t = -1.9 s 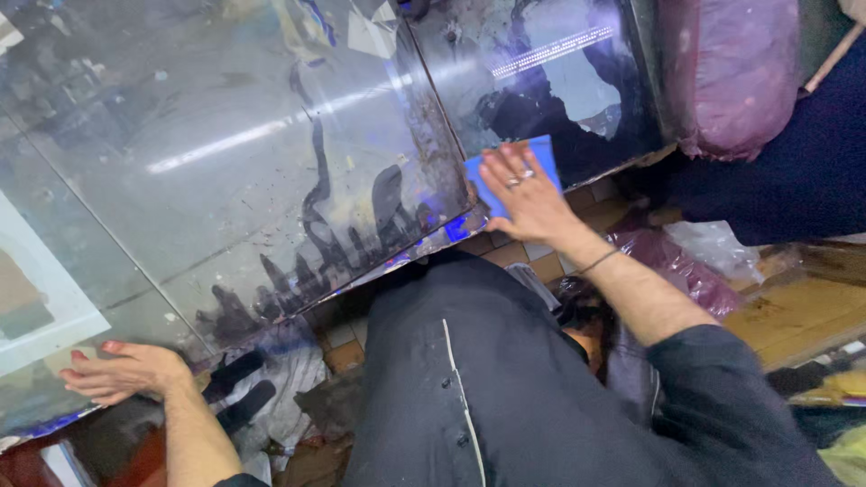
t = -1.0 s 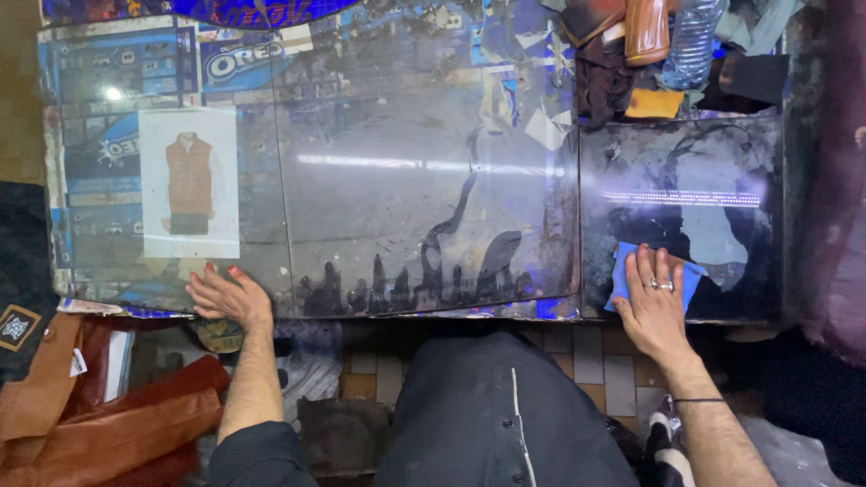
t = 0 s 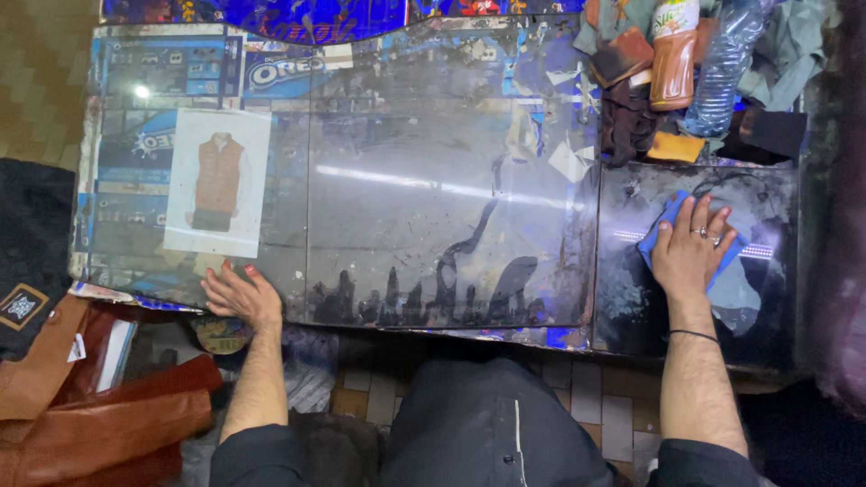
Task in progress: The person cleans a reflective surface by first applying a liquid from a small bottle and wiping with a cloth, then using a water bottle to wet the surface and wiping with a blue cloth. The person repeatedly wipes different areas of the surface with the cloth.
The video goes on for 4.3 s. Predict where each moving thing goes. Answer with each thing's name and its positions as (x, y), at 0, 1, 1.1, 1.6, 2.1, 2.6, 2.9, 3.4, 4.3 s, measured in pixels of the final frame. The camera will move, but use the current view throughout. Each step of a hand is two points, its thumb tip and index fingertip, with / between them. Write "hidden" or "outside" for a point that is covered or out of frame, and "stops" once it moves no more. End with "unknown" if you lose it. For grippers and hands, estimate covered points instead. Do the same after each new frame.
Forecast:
blue cloth: (690, 238) (725, 231) (725, 231) (680, 311) (674, 313) (672, 305) (662, 251) (736, 252) (654, 371)
left hand: (250, 266)/(227, 262) (251, 269)/(230, 266) (251, 266)/(229, 264) (251, 261)/(228, 257) (253, 262)/(231, 257) (256, 268)/(234, 268) (258, 276)/(236, 275) (268, 273)/(244, 275) (265, 280)/(238, 279)
right hand: (664, 226)/(693, 199) (704, 211)/(742, 192) (703, 215)/(742, 196) (653, 295)/(689, 271) (641, 302)/(665, 280) (640, 300)/(657, 268) (627, 240)/(645, 208) (703, 242)/(724, 209) (618, 373)/(637, 340)

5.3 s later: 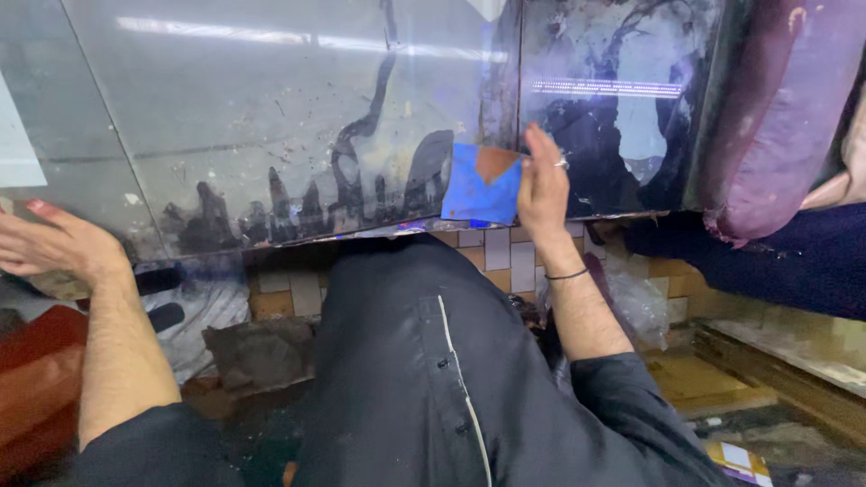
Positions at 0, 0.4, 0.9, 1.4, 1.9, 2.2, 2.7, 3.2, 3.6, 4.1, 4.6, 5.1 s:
blue cloth: (483, 184) (449, 192) (406, 241) (383, 145) (377, 136) (388, 164) (367, 160) (414, 126) (412, 9) (414, 27) (415, 44) (416, 60)
left hand: (31, 205)/outside (40, 204)/outside (43, 199)/outside (11, 217)/outside (4, 201)/outside (2, 201)/outside (6, 199)/outside outside outside outside outside outside
right hand: (519, 160)/(524, 127) (477, 178)/(482, 170) (442, 206)/(422, 199) (429, 118)/(420, 100) (352, 162)/(358, 159) (436, 163)/(439, 162) (377, 161)/(364, 148) (394, 129)/(424, 94) outside unknown

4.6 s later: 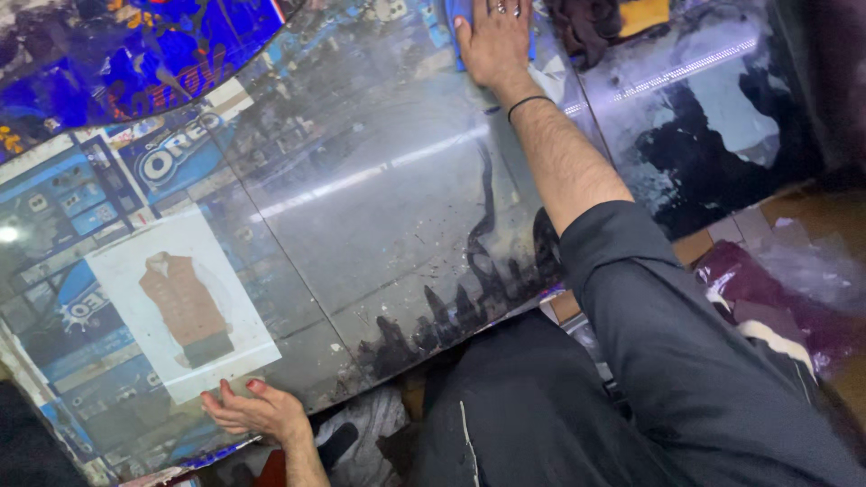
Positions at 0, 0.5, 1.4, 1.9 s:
blue cloth: (554, 154) (558, 164) (591, 223) (564, 240)

